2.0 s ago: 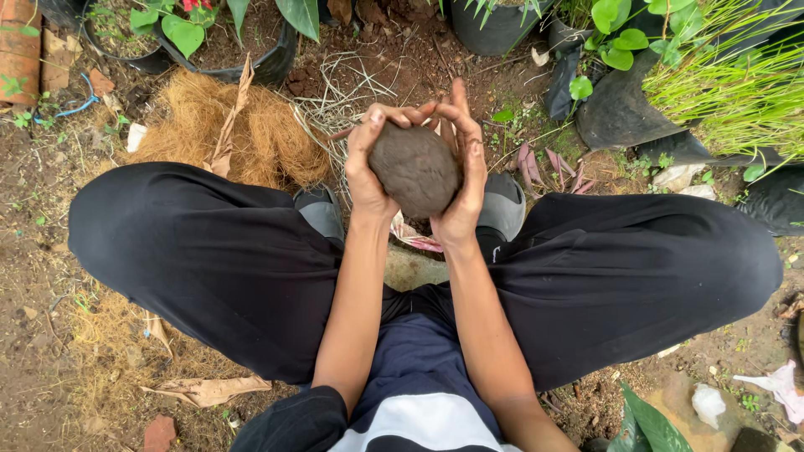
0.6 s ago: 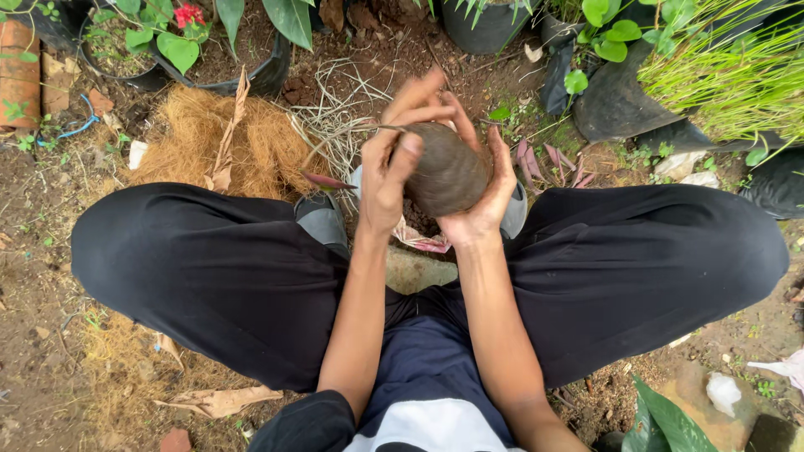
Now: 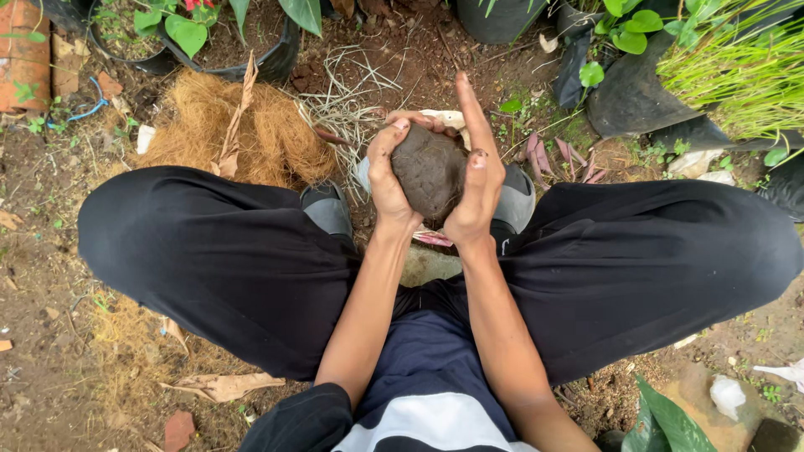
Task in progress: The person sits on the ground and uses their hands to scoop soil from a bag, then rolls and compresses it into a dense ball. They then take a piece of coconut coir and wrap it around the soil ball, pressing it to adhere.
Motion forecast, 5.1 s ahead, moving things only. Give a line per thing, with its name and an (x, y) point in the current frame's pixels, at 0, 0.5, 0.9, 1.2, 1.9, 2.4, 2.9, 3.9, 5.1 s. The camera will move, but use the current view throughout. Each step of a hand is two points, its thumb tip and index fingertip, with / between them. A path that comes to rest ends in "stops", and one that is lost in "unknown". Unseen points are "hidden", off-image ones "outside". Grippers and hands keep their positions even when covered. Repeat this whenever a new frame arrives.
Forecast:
dark soil ball with a small plant: (428, 172) (437, 169) (428, 176) (435, 173) (431, 169) (447, 172) (429, 173) (423, 176) (416, 155)
left hand: (399, 129)/(420, 126) (412, 121)/(443, 106) (427, 123)/(449, 87) (419, 117)/(460, 113) (404, 117)/(436, 119) (404, 141)/(461, 97) (415, 130)/(446, 85) (393, 113)/(456, 92) (377, 113)/(414, 108)
right hand: (480, 155)/(466, 87) (510, 136)/(493, 81) (466, 173)/(459, 89) (493, 149)/(496, 71) (510, 154)/(488, 89) (517, 138)/(480, 87) (449, 166)/(443, 92) (450, 155)/(462, 94) (433, 144)/(446, 95)

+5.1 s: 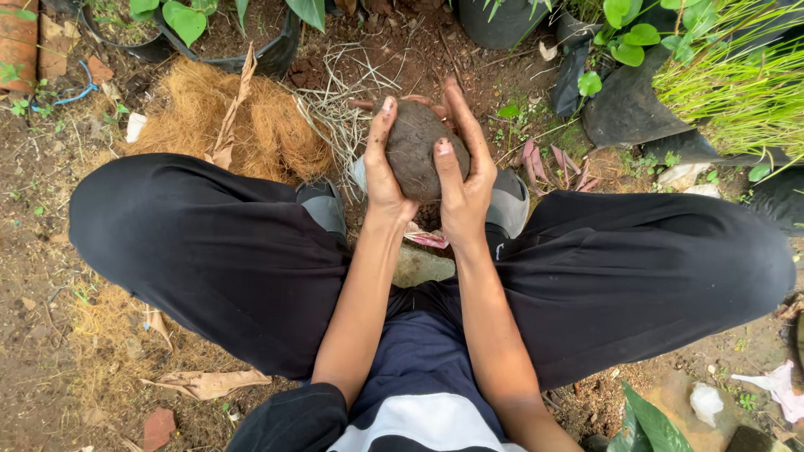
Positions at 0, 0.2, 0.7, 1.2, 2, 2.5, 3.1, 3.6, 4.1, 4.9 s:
dark soil ball with a small plant: (422, 151) (420, 147) (451, 153) (433, 149) (450, 180) (469, 154) (458, 159) (436, 143) (434, 139) (453, 135)
left hand: (384, 107)/(421, 103) (381, 104)/(413, 103) (464, 158)/(468, 116) (414, 117)/(433, 112) (467, 148)/(478, 133) (456, 120)/(463, 98) (448, 128)/(470, 114) (414, 115)/(429, 100) (423, 124)/(423, 83) (453, 131)/(434, 86)
right hand: (441, 140)/(455, 91) (453, 140)/(464, 91) (514, 145)/(484, 95) (462, 162)/(467, 85) (486, 150)/(504, 75) (497, 126)/(506, 73) (525, 130)/(531, 77) (475, 142)/(482, 84) (491, 143)/(486, 84) (492, 137)/(464, 105)

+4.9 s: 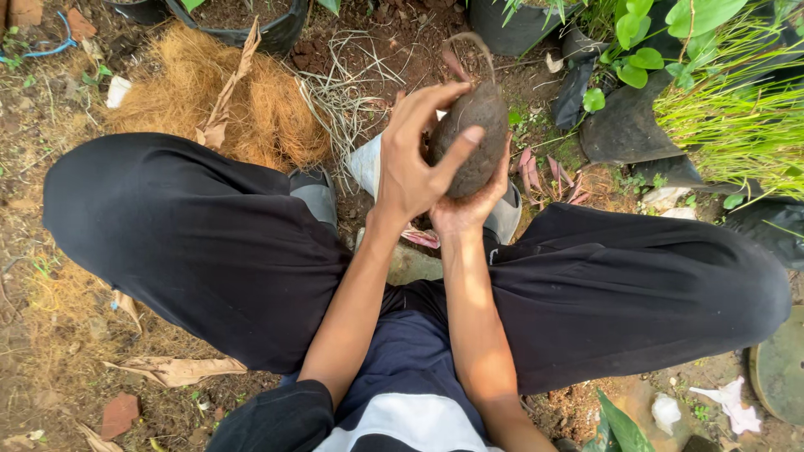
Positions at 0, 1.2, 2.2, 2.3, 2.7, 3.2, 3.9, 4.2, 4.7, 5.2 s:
dark soil ball with a small plant: (471, 141) (244, 76) (254, 93) (252, 94) (238, 100) (275, 88) (363, 100) (368, 103) (343, 90) (354, 102)
clump of coconut coir: (283, 116) (283, 116) (328, 81) (340, 57) (304, 3) outside (357, 2) (408, 25) (397, 50) (371, 43)
left hand: (477, 137)/(462, 89) (207, 50)/(204, 61) (210, 80)/(230, 76) (209, 85)/(226, 78) (188, 97)/(205, 78) (234, 100)/(242, 37) (355, 94)/(341, 42) (356, 87)/(348, 42) (309, 55)/(326, 45) (326, 76)/(347, 59)
right hand: (508, 147)/(483, 112) (306, 38)/(299, 45) (326, 68)/(330, 45) (346, 45)/(348, 24) (314, 6)/outside outside (399, 48)/(425, 7) (438, 65)/(472, 16) (442, 80)/(453, 22) (382, 112)/(403, 20)

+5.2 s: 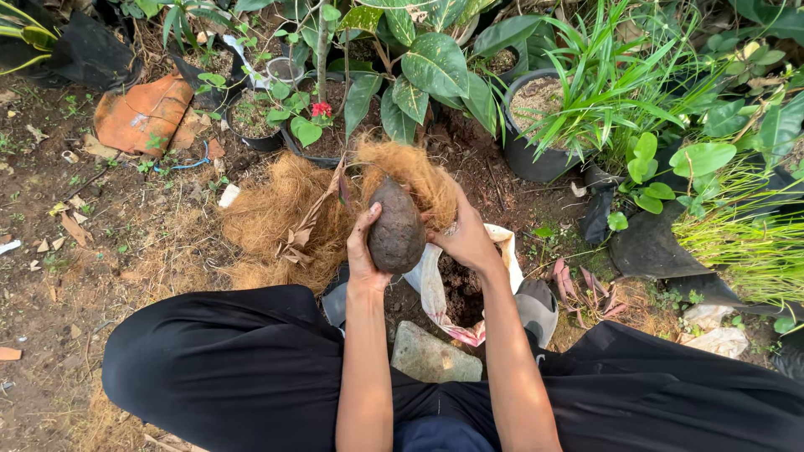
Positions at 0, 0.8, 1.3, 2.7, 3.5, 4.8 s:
dark soil ball with a small plant: (394, 227) (375, 215) (389, 217) (482, 209) (428, 211) hidden
clump of coconut coir: (415, 180) (412, 192) (420, 189) (448, 183) (407, 170) (432, 210)
left hand: (374, 207)/(392, 194) (347, 209)/(353, 193) (370, 210)/(369, 189) (365, 196)/(354, 165) (387, 198)/(374, 164) (396, 208)/(416, 190)
right hand: (417, 236)/(439, 170) (443, 222)/(446, 214) (451, 214)/(439, 217) (507, 199)/(476, 187) (452, 196)/(432, 193) (463, 209)/(452, 184)

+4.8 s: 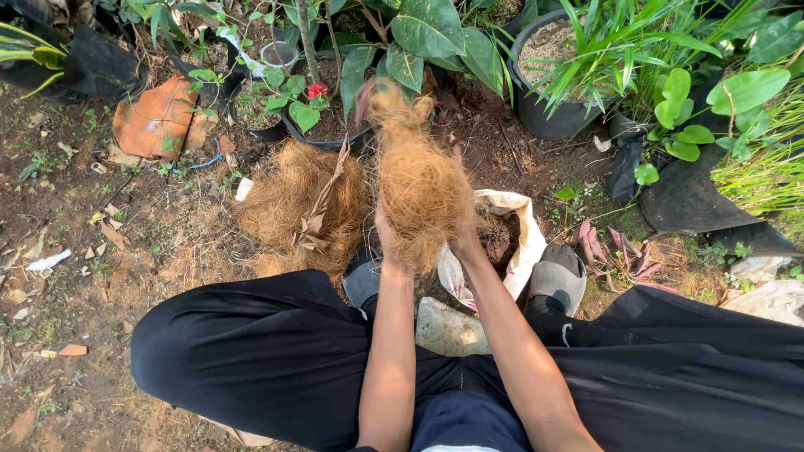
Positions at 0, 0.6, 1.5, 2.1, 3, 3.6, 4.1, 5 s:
clump of coconut coir: (418, 186) (438, 197) (424, 195) (430, 191) (414, 192) (407, 194) (371, 189) (410, 193)
left hand: (386, 187)/(406, 165) (403, 203)/(406, 184) (401, 214)/(412, 188) (410, 210)/(382, 193) (379, 205)/(404, 180) (377, 204)/(391, 186) (367, 219)/(403, 192) (385, 199)/(411, 181)
right hand: (455, 180)/(444, 153) (443, 108)/(445, 106) (398, 134)/(391, 119) (474, 133)/(467, 119) (451, 157)/(447, 147) (415, 185)/(408, 168) (357, 269)/(351, 248) (430, 221)/(421, 165)

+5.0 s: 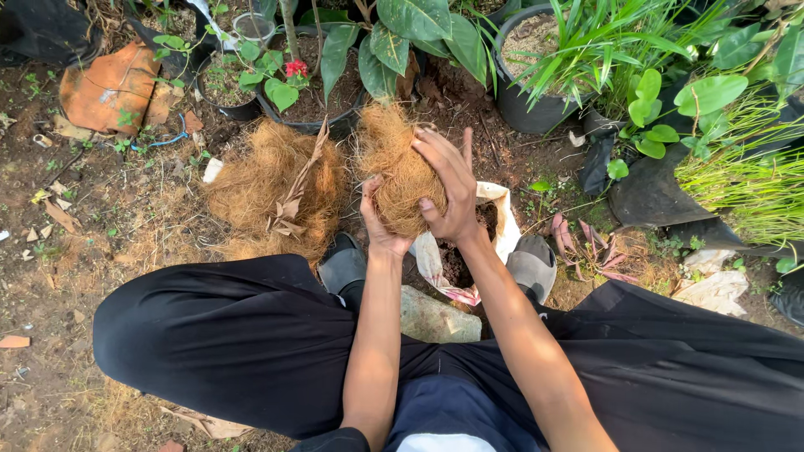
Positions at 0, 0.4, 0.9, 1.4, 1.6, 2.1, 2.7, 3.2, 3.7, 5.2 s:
dark soil ball with a small plant: hidden hidden hidden hidden hidden (417, 207) (430, 185) hidden hidden hidden
clump of coconut coir: (402, 173) (395, 175) (361, 156) (446, 148) (447, 154) (417, 212) (429, 191) (463, 172) (432, 162) (429, 180)
left hand: (373, 180)/(399, 163) (365, 182)/(388, 167) (374, 182)/(364, 165) (402, 179)/(392, 144) (369, 171)/(379, 151) (381, 184)/(396, 158) (353, 172)/(350, 164) (439, 175)/(423, 158) (451, 180)/(375, 157) (400, 176)/(414, 161)
right hand: (427, 198)/(417, 143) (418, 186)/(409, 140) (387, 183)/(399, 138) (485, 156)/(462, 137) (489, 160)/(453, 148) (430, 183)/(409, 180) (452, 170)/(430, 162) (501, 159)/(470, 144) (474, 160)/(449, 147) (449, 184)/(463, 166)

